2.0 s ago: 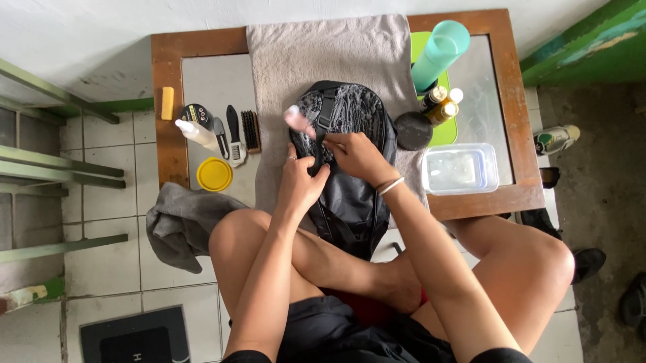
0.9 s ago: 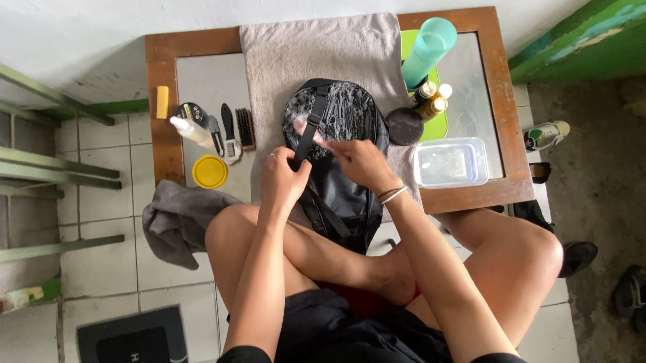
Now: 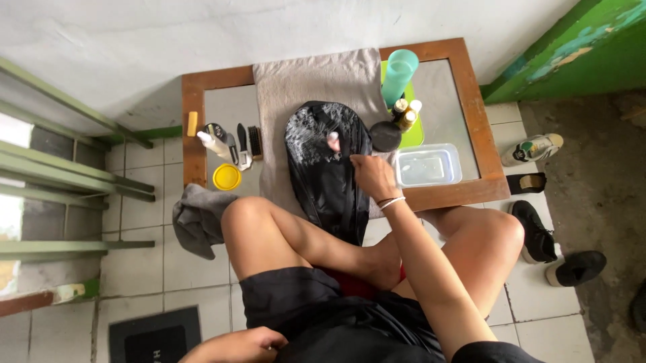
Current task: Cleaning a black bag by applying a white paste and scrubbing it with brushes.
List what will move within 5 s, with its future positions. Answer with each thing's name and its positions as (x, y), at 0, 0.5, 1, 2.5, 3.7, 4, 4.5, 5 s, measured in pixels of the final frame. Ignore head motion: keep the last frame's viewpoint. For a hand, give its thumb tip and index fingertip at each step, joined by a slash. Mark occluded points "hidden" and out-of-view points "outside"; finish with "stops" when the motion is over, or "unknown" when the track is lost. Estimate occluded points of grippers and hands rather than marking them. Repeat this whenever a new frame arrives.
pink scrubbing brush: (337, 147) (342, 147) (362, 146) (354, 146) (347, 118) (350, 139) (353, 148) (333, 156)
black bag with strap: (328, 169) (328, 169) (328, 169) (325, 164) (321, 149) (322, 151) (321, 145) (322, 143)
left hand: (273, 352)/(286, 357) (262, 353)/(263, 362) (274, 317)/(272, 322) (308, 177)/(305, 177) (296, 156)/(290, 157) stops
right hand: (356, 165)/(353, 162) (362, 162)/(359, 159) (373, 168)/(372, 167) (361, 172)/(361, 156) (352, 148)/(354, 133) (354, 166)/(355, 149) (356, 184)/(357, 162) (339, 192)/(337, 166)

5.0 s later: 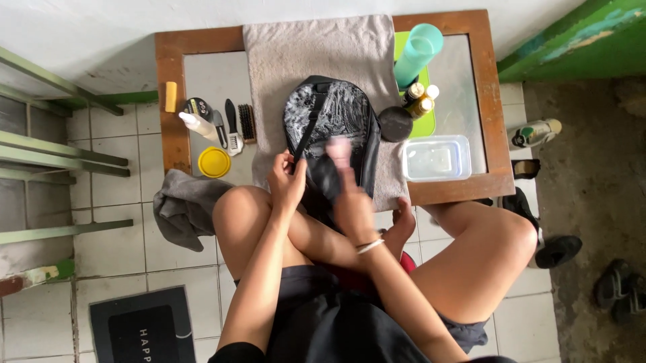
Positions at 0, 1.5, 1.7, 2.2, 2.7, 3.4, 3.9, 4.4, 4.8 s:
pink scrubbing brush: (341, 157) (298, 120) (315, 155) (320, 141) (320, 116) (340, 150) (341, 125) (348, 108) (358, 124)
right hand: (347, 198)/(345, 169) (320, 156)/(309, 133) (334, 190)/(325, 161) (335, 173)/(328, 148) (335, 151)/(329, 128) (354, 188)/(349, 161) (354, 162)/(351, 138) (358, 146)/(356, 124) (368, 156)/(365, 135)

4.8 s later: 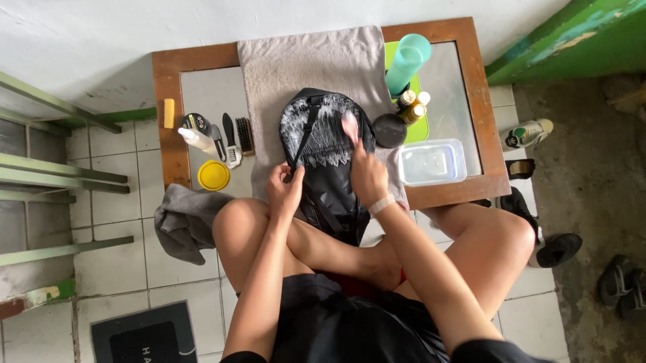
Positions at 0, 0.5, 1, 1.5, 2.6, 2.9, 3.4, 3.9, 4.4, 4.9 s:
pink scrubbing brush: (351, 130) (359, 141) (358, 155) (326, 153) (334, 159) (350, 145) (328, 170) (306, 168) (315, 148) (323, 129)
left hand: (302, 167)/(293, 173) (302, 168)/(294, 175) (302, 169)/(294, 176) (300, 169)/(293, 175) (300, 169)/(293, 169) (299, 169)/(293, 172) (302, 169)/(289, 161) (300, 171)/(291, 165) (304, 170)/(294, 174) (304, 172)/(295, 174)
right hand: (362, 161)/(359, 141) (361, 183)/(368, 152) (367, 191)/(365, 165) (349, 185)/(339, 161) (347, 195)/(339, 173) (359, 181)/(357, 160) (334, 203)/(331, 183) (324, 199)/(316, 178) (335, 175)/(326, 161) (336, 158)/(327, 145)

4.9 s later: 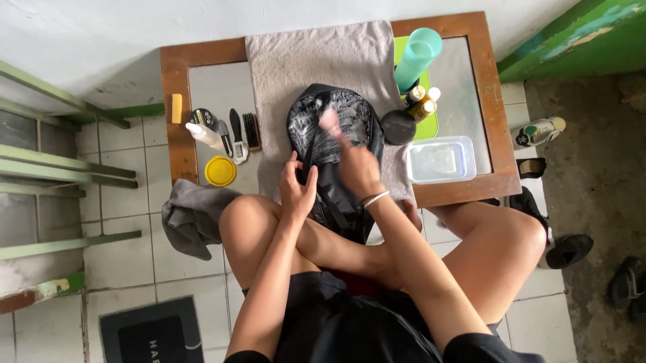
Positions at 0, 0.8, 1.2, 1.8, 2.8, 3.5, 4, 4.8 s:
pink scrubbing brush: (332, 126) (301, 125) (314, 103) (341, 117) (363, 127) (362, 146) (358, 141) (342, 136)
right hand: (344, 155)/(335, 142) (317, 154)/(311, 147) (333, 141)/(328, 120) (360, 137)/(345, 114) (374, 154)/(365, 144) (366, 181)/(369, 157) (366, 180)/(364, 156) (354, 174)/(348, 149)

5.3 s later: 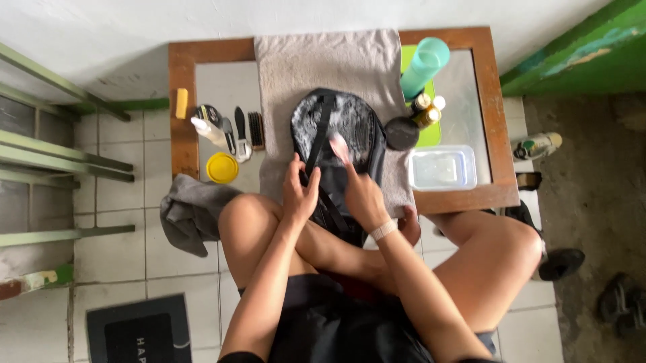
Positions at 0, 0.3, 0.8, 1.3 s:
pink scrubbing brush: (341, 151) (329, 145) (313, 127) (304, 130)
right hand: (355, 188)/(346, 161) (340, 179)/(334, 154) (326, 170)/(321, 142) (318, 161)/(312, 156)

